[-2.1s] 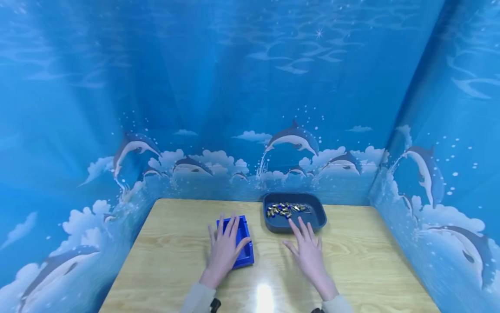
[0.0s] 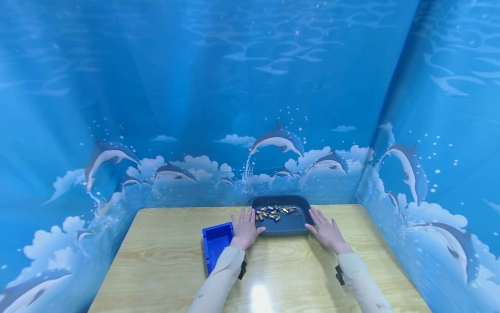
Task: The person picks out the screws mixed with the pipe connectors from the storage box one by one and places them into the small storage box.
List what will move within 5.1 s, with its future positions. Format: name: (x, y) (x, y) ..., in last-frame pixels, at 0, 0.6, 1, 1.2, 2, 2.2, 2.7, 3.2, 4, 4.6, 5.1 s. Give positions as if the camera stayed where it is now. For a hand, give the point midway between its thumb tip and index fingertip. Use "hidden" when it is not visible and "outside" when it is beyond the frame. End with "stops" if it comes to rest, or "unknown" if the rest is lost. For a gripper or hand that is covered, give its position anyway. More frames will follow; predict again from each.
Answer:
dark gray-blue storage box: (281, 215) (281, 215) (281, 216) (281, 217) (281, 220) (281, 220) (281, 223) (281, 225) (281, 228) (281, 232) (281, 234)
right hand: (307, 218) (308, 219) (308, 220) (308, 221) (308, 224) (308, 225) (308, 228) (309, 229) (309, 233) (310, 236) (310, 239)

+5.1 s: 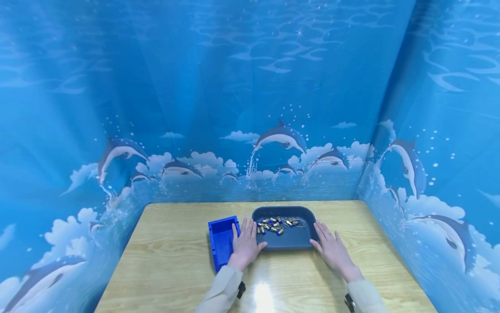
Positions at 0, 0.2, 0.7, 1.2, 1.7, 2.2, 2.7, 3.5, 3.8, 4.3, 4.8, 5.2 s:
dark gray-blue storage box: (284, 228) (285, 229) (284, 231) (285, 232) (285, 235) (285, 237) stops

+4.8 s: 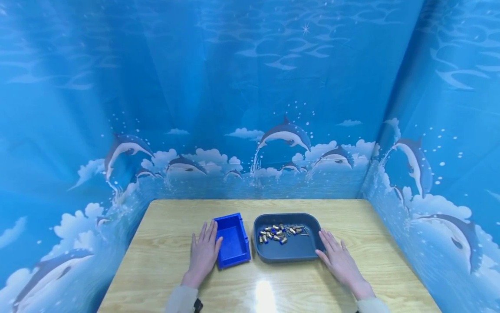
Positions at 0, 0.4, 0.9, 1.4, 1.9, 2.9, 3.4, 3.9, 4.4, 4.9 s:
thin metal screw: hidden hidden hidden hidden hidden hidden (284, 226) (284, 218) (272, 216) (250, 215)
right hand: (318, 243) (318, 243) (317, 241) (295, 227) (287, 226) (286, 232) (285, 227) (285, 221) (273, 218) (251, 218)

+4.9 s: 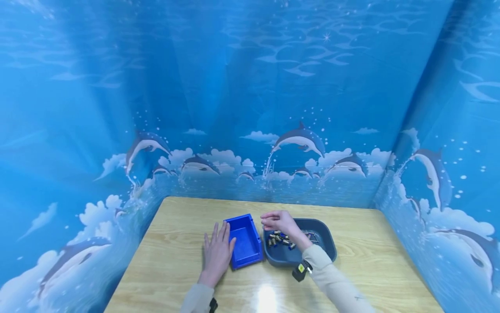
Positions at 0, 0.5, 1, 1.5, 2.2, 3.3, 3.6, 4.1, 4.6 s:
thin metal screw: (261, 217) (238, 226) (234, 240) (236, 243) (238, 248) stops
right hand: (262, 220) (239, 230) (235, 240) (237, 241) (242, 222) (292, 229) (295, 235) stops

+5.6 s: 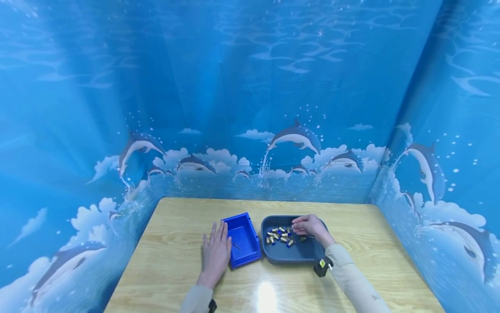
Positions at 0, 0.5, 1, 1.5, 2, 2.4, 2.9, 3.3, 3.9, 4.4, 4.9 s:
thin metal screw: (292, 223) (286, 216) (268, 213) (242, 221) (233, 235) hidden hidden hidden (240, 244) stops
right hand: (293, 225) (287, 218) (269, 215) (242, 223) (235, 236) (237, 235) (236, 235) (233, 232) (247, 219) (278, 215) (303, 224)

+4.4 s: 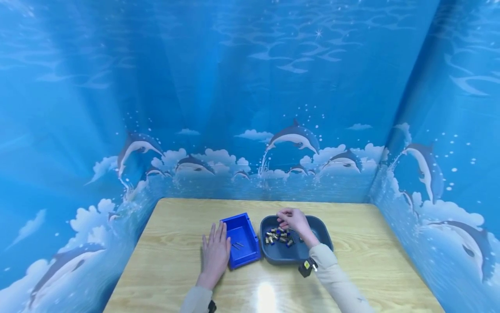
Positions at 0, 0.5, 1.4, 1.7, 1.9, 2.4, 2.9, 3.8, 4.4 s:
thin metal screw: hidden hidden hidden (307, 233) (306, 232) (299, 228) (293, 227) (251, 223) (231, 241)
right hand: (277, 215) (303, 224) (311, 235) (311, 236) (309, 234) (301, 231) (294, 231) (251, 226) (233, 241)

